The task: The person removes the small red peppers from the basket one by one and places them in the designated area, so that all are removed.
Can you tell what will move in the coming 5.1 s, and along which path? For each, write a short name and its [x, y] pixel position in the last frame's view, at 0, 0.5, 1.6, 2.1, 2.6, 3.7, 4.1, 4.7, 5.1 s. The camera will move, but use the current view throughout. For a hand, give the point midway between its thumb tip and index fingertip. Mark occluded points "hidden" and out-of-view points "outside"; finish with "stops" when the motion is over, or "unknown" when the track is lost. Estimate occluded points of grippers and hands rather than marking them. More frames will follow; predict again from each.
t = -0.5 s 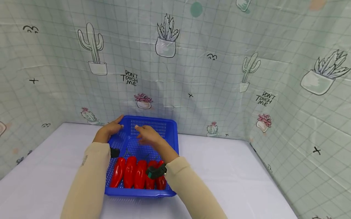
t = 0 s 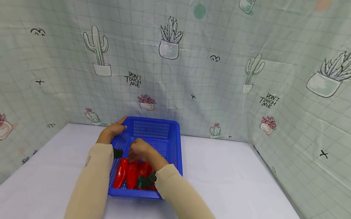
small red pepper: [132, 175] [132, 177] [132, 151] [137, 141] [136, 139] [143, 136] [146, 138] [155, 139] [160, 139]
left hand: [128, 121] [128, 122] [128, 122] [129, 120] [127, 119] [128, 120] [126, 123] [123, 132] [125, 130]
right hand: [131, 150] [128, 158] [136, 141] [142, 130] [142, 129] [146, 126] [150, 127] [158, 128] [163, 128]

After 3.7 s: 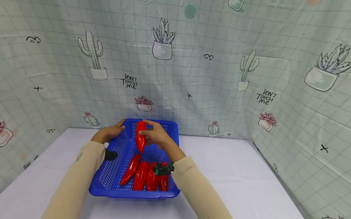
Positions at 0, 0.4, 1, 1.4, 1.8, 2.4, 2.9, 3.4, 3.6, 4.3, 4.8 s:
small red pepper: [140, 137] [143, 138] [152, 140] [156, 139] [161, 136] [177, 133] [185, 134] [190, 136] [192, 137] [195, 141] [195, 146]
left hand: [126, 122] [124, 124] [121, 133] [123, 131] stops
right hand: [143, 127] [147, 127] [155, 128] [159, 128] [165, 126] [180, 123] [189, 124] [194, 126] [196, 127] [199, 131] [198, 136]

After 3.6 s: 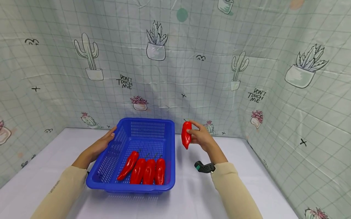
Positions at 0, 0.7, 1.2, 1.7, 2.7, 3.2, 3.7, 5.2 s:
small red pepper: [186, 135] [190, 139] [190, 144] [189, 147] [185, 156] stops
right hand: [190, 125] [193, 129] [193, 134] [192, 137] [186, 147] [189, 146] [195, 139] [172, 125]

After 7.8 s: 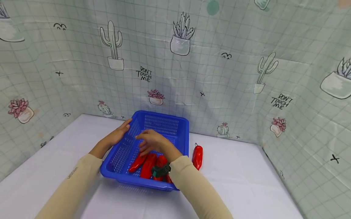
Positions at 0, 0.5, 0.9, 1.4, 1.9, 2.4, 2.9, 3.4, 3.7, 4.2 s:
small red pepper: [139, 160] [139, 160] [139, 160] [139, 160] [140, 159] [131, 159] [134, 154] [136, 149] [135, 148] [134, 145]
right hand: [139, 136] [138, 137] [139, 137] [141, 142] [145, 144] [135, 146] [136, 145] [138, 140] [137, 138] [137, 135]

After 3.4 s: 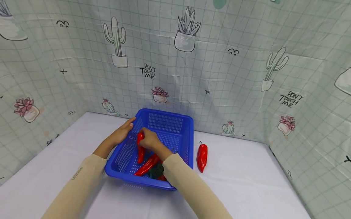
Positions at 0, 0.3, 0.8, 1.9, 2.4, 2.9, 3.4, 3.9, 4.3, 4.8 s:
small red pepper: [140, 148] [139, 147] [138, 143] [145, 128] [150, 124] [155, 122] [160, 119] [167, 114] [174, 112] [179, 111]
right hand: [142, 138] [141, 137] [141, 133] [147, 117] [152, 113] [156, 111] [161, 108] [169, 104] [175, 101] [181, 101]

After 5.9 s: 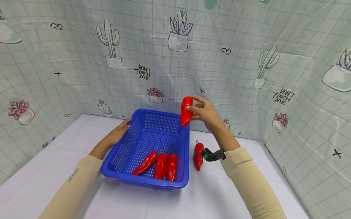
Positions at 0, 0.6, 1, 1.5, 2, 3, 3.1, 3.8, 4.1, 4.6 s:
small red pepper: [186, 111] [194, 109] [199, 108] [204, 110] [208, 112] [212, 116] [212, 116] [214, 119] [215, 121] [216, 124]
right hand: [189, 102] [197, 99] [203, 98] [207, 100] [212, 102] [215, 107] [215, 107] [217, 110] [218, 111] [220, 115]

